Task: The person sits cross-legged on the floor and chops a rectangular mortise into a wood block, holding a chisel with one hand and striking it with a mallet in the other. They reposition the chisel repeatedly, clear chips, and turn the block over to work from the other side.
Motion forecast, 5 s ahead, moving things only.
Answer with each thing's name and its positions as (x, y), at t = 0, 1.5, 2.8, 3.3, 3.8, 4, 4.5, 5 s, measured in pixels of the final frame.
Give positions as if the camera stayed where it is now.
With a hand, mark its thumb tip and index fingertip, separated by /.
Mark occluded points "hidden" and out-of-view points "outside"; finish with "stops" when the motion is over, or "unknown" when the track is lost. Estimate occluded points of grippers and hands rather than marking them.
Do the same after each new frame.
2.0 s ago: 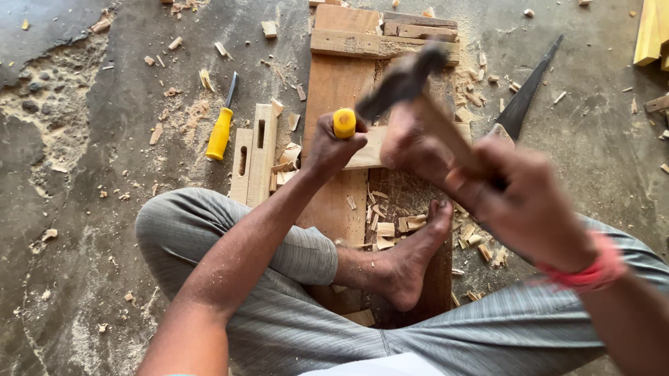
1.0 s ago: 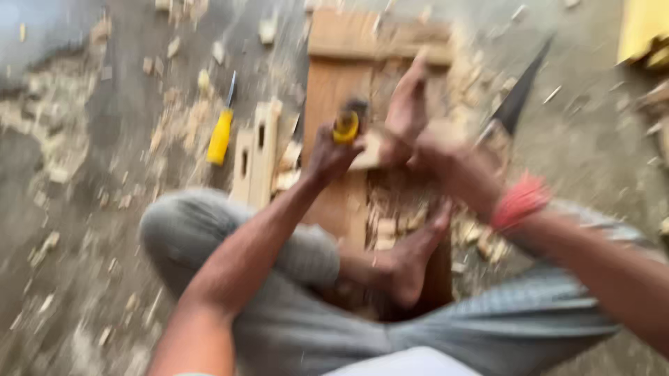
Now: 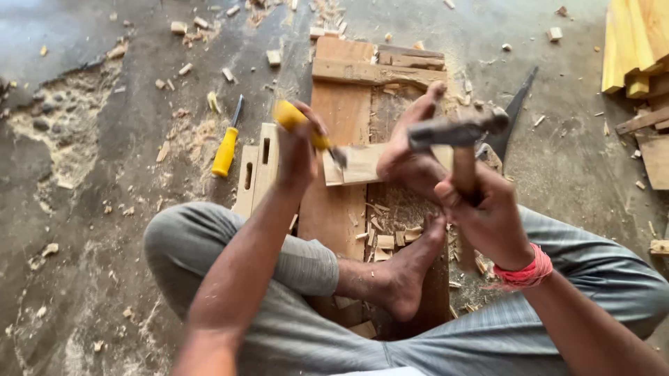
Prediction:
ball-peen hammer with wooden handle: (463, 167) (239, 89) (286, 93) (259, 70) (258, 73) (280, 76) (282, 90) (269, 73)
wide chisel with yellow handle: (311, 134) (275, 149) (276, 140) (281, 133) (286, 130) (284, 129) (286, 132) (290, 128)
left hand: (318, 122)/(310, 118) (263, 133)/(260, 134) (269, 122)/(262, 119) (275, 114)/(272, 114) (281, 114)/(277, 113) (270, 115)/(262, 115) (277, 114)/(271, 113) (285, 112)/(279, 111)
right hand: (438, 187)/(445, 187) (231, 104)/(211, 92) (245, 108)/(244, 103) (229, 82)/(237, 74) (223, 76)/(229, 73) (244, 85)/(247, 80) (243, 100)/(249, 93) (241, 87)/(246, 80)

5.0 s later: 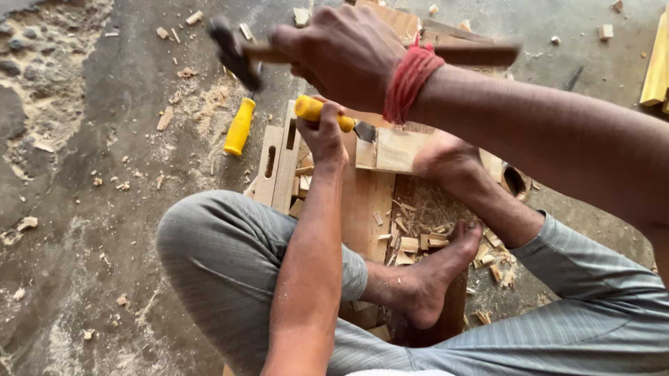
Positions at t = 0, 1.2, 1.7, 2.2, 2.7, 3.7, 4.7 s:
ball-peen hammer with wooden handle: (334, 53) (383, 95) (327, 78) (357, 84) (371, 95) (394, 129) (413, 305)
wide chisel with yellow handle: (337, 119) (327, 139) (339, 137) (342, 139) (338, 147) (346, 139) (312, 147)
left hand: (334, 99)/(326, 97) (317, 115)/(308, 117) (331, 115)/(321, 107) (336, 118)/(328, 115) (330, 126)/(320, 125) (327, 118)/(326, 116) (355, 157)/(351, 137)
right hand: (296, 67)/(302, 57) (338, 102)/(343, 93) (293, 94)/(295, 76) (310, 88)/(303, 70) (323, 104)/(331, 96) (383, 135)/(381, 118) (428, 282)/(432, 276)

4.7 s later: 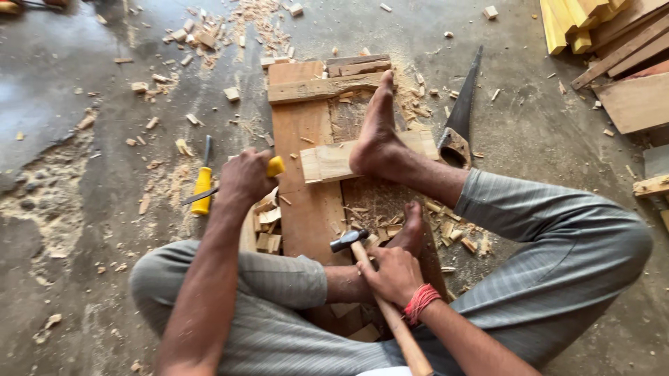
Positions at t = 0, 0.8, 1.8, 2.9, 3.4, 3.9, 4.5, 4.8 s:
ball-peen hammer with wooden handle: (380, 292) (380, 288) (380, 288) (380, 288) (380, 288) (382, 290) (376, 278) (376, 277)
wide chisel with yellow handle: (235, 183) (268, 186) (268, 174) (234, 141) (247, 136) (261, 136) (289, 133) (291, 137)
pale rectangular wood block: (368, 157) (365, 157) (360, 145) (363, 166) stops
left hand: (274, 180)/(266, 165) (310, 188)/(296, 143) (300, 163)/(304, 153) (254, 125)/(240, 125) (269, 127)/(253, 119) (282, 133)/(278, 134) (309, 133)/(305, 135) (311, 137)/(307, 139)
right hand: (360, 260)/(369, 256) (372, 205)/(374, 200) (379, 159)/(368, 175) (340, 193)/(346, 157) (330, 223)/(338, 199) (346, 254)/(359, 241) (349, 236)/(348, 219) (349, 234)/(348, 219)

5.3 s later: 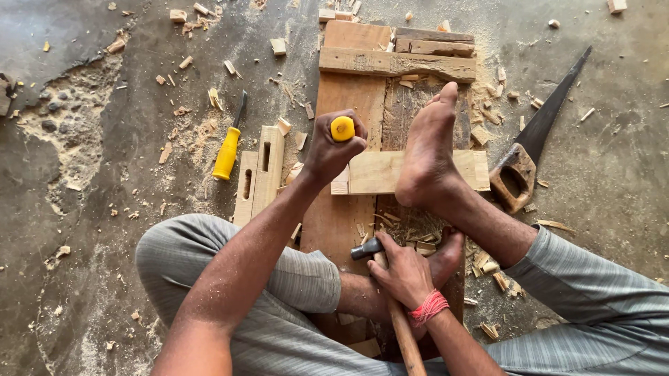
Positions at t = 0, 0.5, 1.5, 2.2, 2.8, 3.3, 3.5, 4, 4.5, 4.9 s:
ball-peen hammer with wooden handle: (395, 301) (414, 281) (416, 167) (457, 208) (445, 191) (445, 189) (448, 178) (423, 142) (412, 158) (436, 202)
left hand: (364, 142)/(358, 143) (364, 140)/(358, 140) (365, 145)/(361, 140) (364, 138)/(359, 139) (363, 138)/(360, 137) (364, 124)/(362, 126) (370, 130)/(364, 131) (366, 141)/(361, 140) (367, 150)/(362, 148) (362, 140)/(357, 141)
right hand: (371, 262)/(378, 232) (396, 261)/(399, 205) (432, 147)/(401, 105) (434, 207)/(439, 147) (426, 189)/(427, 127) (424, 184)/(424, 124) (424, 175)/(426, 112) (400, 149)/(388, 86) (396, 159)/(391, 109) (421, 205)/(416, 148)

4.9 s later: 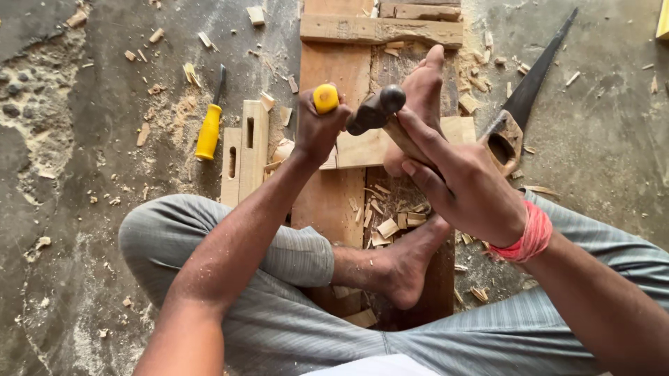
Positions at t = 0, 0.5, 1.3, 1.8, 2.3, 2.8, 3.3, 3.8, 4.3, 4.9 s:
ball-peen hammer with wooden handle: (426, 167) (512, 84) (495, 75) (419, 151) (441, 178) (511, 123) (458, 142) (436, 221) (430, 275) (430, 268)
wide chisel with yellow handle: (325, 106) (337, 119) (338, 117) (338, 123) (335, 130) (341, 132) (334, 137) (321, 148) (317, 101) (317, 102)
left hand: (349, 107)/(344, 109) (359, 127)/(352, 128) (358, 124)/(351, 126) (362, 127)/(355, 125) (363, 134)/(352, 136) (360, 140)/(352, 140) (356, 145)/(350, 147) (344, 151)/(343, 151) (339, 106)/(335, 106) (339, 108)/(335, 108)
right hand: (412, 168)/(406, 105) (476, 106)/(502, 24) (480, 91)/(527, 11) (417, 161)/(398, 101) (418, 179)/(419, 122) (433, 128)/(461, 64) (430, 153)/(446, 79) (417, 210)/(417, 170) (408, 254)/(404, 222) (405, 246)/(404, 215)

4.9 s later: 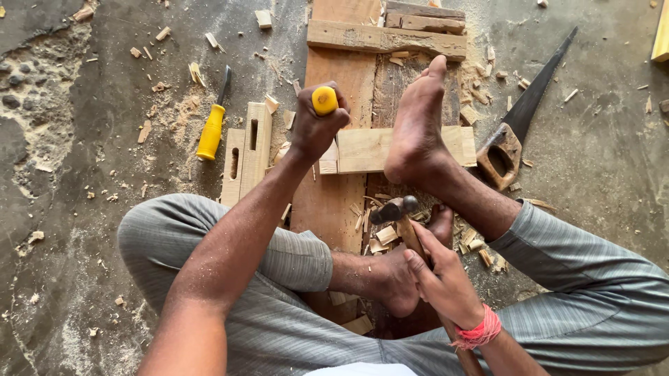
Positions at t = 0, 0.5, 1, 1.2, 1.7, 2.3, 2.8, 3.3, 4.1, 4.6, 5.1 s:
ball-peen hammer with wooden handle: (431, 277) (424, 216) (395, 109) (576, 81) (531, 91) (463, 93) (422, 159) (434, 181) (406, 104) (404, 124) (410, 146)
wide chisel with yellow handle: (324, 108) (327, 106) (328, 107) (330, 109) (331, 111) (331, 114) (320, 97) (322, 96) (331, 114) (332, 119) (328, 120)
left hand: (346, 114)/(342, 114) (350, 114)/(346, 114) (350, 115)/(345, 114) (352, 117)/(344, 116) (355, 122)/(348, 118) (353, 125)/(346, 120) (346, 103)/(341, 100) (346, 105)/(342, 103) (354, 125)/(347, 124) (355, 128)/(346, 122) (354, 134)/(344, 127)
right hand: (406, 253)/(406, 222) (407, 204)/(398, 182) (399, 107)/(404, 78) (430, 73)/(414, 74) (396, 86)/(410, 80) (374, 118)/(372, 115) (408, 166)/(411, 164) (421, 188)/(423, 180) (403, 91)/(412, 83) (407, 116)/(419, 65) (393, 140)/(400, 127)

